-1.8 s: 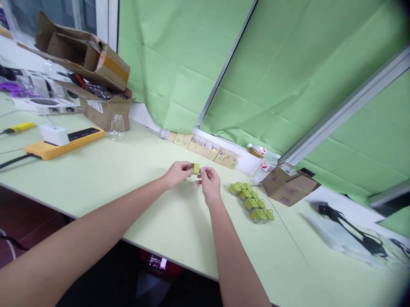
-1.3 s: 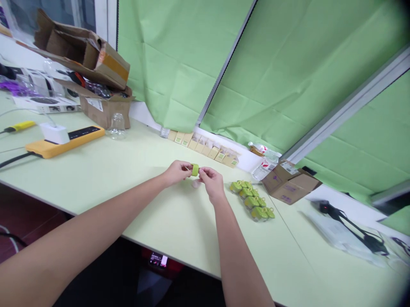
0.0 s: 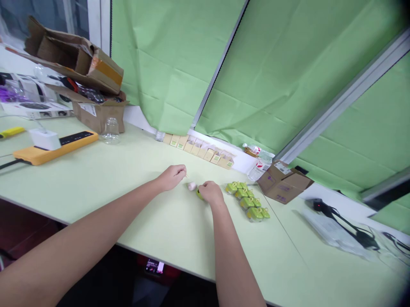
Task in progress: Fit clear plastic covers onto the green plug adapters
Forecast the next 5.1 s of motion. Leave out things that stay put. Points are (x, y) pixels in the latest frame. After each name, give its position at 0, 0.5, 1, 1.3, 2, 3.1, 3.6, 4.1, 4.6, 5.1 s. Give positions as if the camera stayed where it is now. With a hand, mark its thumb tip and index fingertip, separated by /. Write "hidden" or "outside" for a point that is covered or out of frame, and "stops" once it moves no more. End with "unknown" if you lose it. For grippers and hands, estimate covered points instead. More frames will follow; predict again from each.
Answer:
green plug adapter body: (199, 194) (200, 194) (200, 194) (200, 194) (200, 194) (203, 184) (190, 174) stops
left hand: (184, 174)/(182, 179) (181, 173)/(183, 176) (184, 180)/(185, 183) (187, 186)/(183, 187) (187, 183)/(184, 184) (198, 190)/(201, 192) (191, 180)/(194, 171) (189, 179)/(198, 173) (188, 180)/(198, 170) (187, 179)/(199, 169)
right hand: (203, 188)/(201, 190) (210, 178)/(207, 178) (210, 178)/(206, 180) (209, 179)/(205, 180) (207, 176)/(204, 177) (212, 169)/(216, 169) (198, 171)/(198, 169) (196, 174)/(191, 174) (195, 174)/(191, 174) (194, 175)/(189, 177)

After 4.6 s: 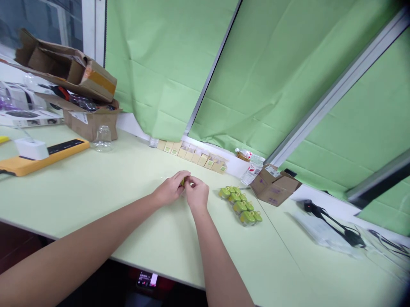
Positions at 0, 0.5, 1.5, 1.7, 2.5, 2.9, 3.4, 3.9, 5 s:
green plug adapter body: (183, 182) (183, 181) (186, 178) (188, 179) (189, 184) (188, 182) (177, 172) (176, 176) (179, 182)
small white insert: (185, 192) (185, 192) (185, 192) hidden hidden hidden (186, 192) (191, 182) (186, 181)
left hand: (180, 186)/(191, 176) (179, 186)/(191, 175) (184, 183)/(191, 173) (184, 185)/(192, 174) (186, 189)/(195, 180) (186, 188)/(193, 177) (177, 177)/(181, 168) (175, 179)/(182, 171) (179, 184)/(187, 178)
right hand: (188, 180)/(183, 181) (186, 181)/(181, 183) (187, 176)/(187, 174) (187, 177)/(187, 177) (187, 183)/(188, 182) (187, 180)/(188, 181) (185, 196)/(182, 189) (186, 184)/(191, 180) (182, 180)/(183, 179)

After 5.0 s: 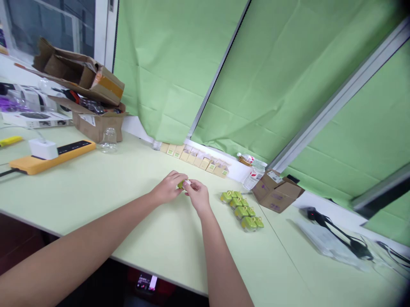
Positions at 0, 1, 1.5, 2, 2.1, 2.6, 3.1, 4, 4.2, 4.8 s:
green plug adapter body: (181, 184) (185, 179) (185, 178) (180, 174) (180, 173) (181, 180) (186, 192) (198, 186) (190, 183) (181, 191)
small white insert: (188, 183) (190, 179) (190, 178) (184, 175) (184, 174) (184, 182) (181, 194) (195, 189) (187, 187) hidden
clear plastic cover: hidden hidden hidden hidden hidden hidden hidden (173, 182) (180, 188) (178, 193)
left hand: (181, 187)/(189, 180) (186, 176)/(189, 176) (185, 177)/(189, 177) (182, 171)/(186, 171) (181, 170)/(185, 172) (185, 175)/(189, 178) (189, 184)/(186, 183) (177, 188)/(177, 175) (183, 197)/(185, 182) (184, 200)/(187, 189)
right hand: (185, 182)/(185, 181) (189, 178)/(191, 176) (188, 178)/(190, 177) (196, 181)/(201, 180) (197, 180)/(201, 177) (197, 181)/(194, 182) (187, 185)/(185, 188) (203, 181)/(200, 183) (196, 179)/(192, 180) (184, 186)/(182, 188)

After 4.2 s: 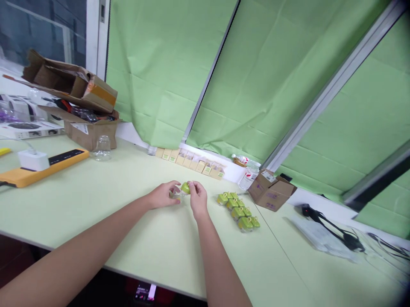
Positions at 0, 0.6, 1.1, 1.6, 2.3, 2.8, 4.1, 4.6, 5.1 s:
green plug adapter body: (186, 188) (177, 196) (178, 194) (179, 194) (179, 195) (213, 214) (227, 207) (227, 207) (219, 205)
clear plastic cover: (176, 193) (174, 198) (175, 196) (176, 196) (176, 197) (212, 220) (225, 212) hidden hidden
left hand: (180, 201)/(181, 187) (180, 205)/(183, 193) (181, 203)/(183, 194) (181, 203)/(184, 194) (182, 204)/(184, 194) (182, 200)/(183, 191) (178, 193)/(179, 192) stops
right hand: (191, 183)/(188, 184) (180, 191)/(178, 193) (180, 191)/(180, 192) (179, 191)/(180, 192) (180, 192)/(180, 194) (216, 206)/(217, 211) (194, 194)/(194, 199) (205, 195)/(205, 196) (227, 196)/(231, 195)

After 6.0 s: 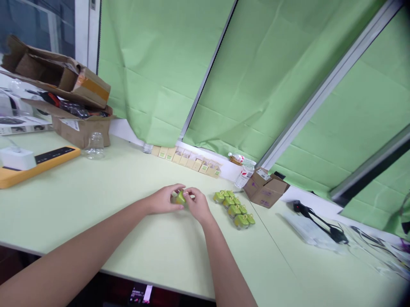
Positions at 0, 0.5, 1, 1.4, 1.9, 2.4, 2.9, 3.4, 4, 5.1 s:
green plug adapter body: (181, 197) (192, 193) (185, 195) (184, 196) (179, 197) (178, 198) (180, 197) (179, 195) (179, 197) (177, 194)
clear plastic cover: (176, 199) (167, 187) (156, 185) stops
left hand: (181, 205)/(185, 189) (172, 193)/(171, 183) (178, 199)/(190, 190) (179, 201)/(192, 194) (179, 203)/(193, 194) (181, 206)/(192, 194) (184, 206)/(189, 197) (182, 205)/(186, 197) (185, 206)/(186, 199) (181, 202)/(183, 191)
right hand: (186, 193)/(184, 195) (195, 185)/(195, 190) (184, 197)/(183, 189) (183, 199)/(182, 194) (181, 199)/(180, 197) (183, 198)/(180, 198) (184, 198)/(181, 201) (180, 194)/(181, 200) (184, 198)/(181, 200) (191, 194)/(194, 188)

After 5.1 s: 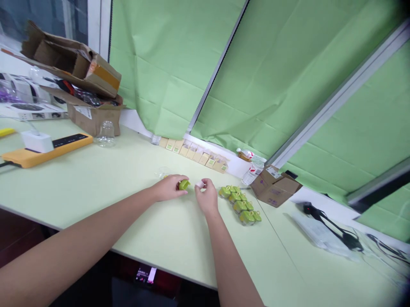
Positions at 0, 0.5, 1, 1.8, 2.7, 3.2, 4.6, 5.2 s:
green plug adapter body: (184, 184) (186, 183) (188, 182) (192, 183) (192, 185) (190, 186) (190, 185) (185, 182)
right hand: (197, 187)/(200, 180) (196, 183)/(195, 181) (189, 184)/(186, 182) (192, 184)/(190, 183) (192, 186)/(192, 188) (192, 188)/(192, 189) (193, 188)/(194, 189) (198, 185)/(197, 183)

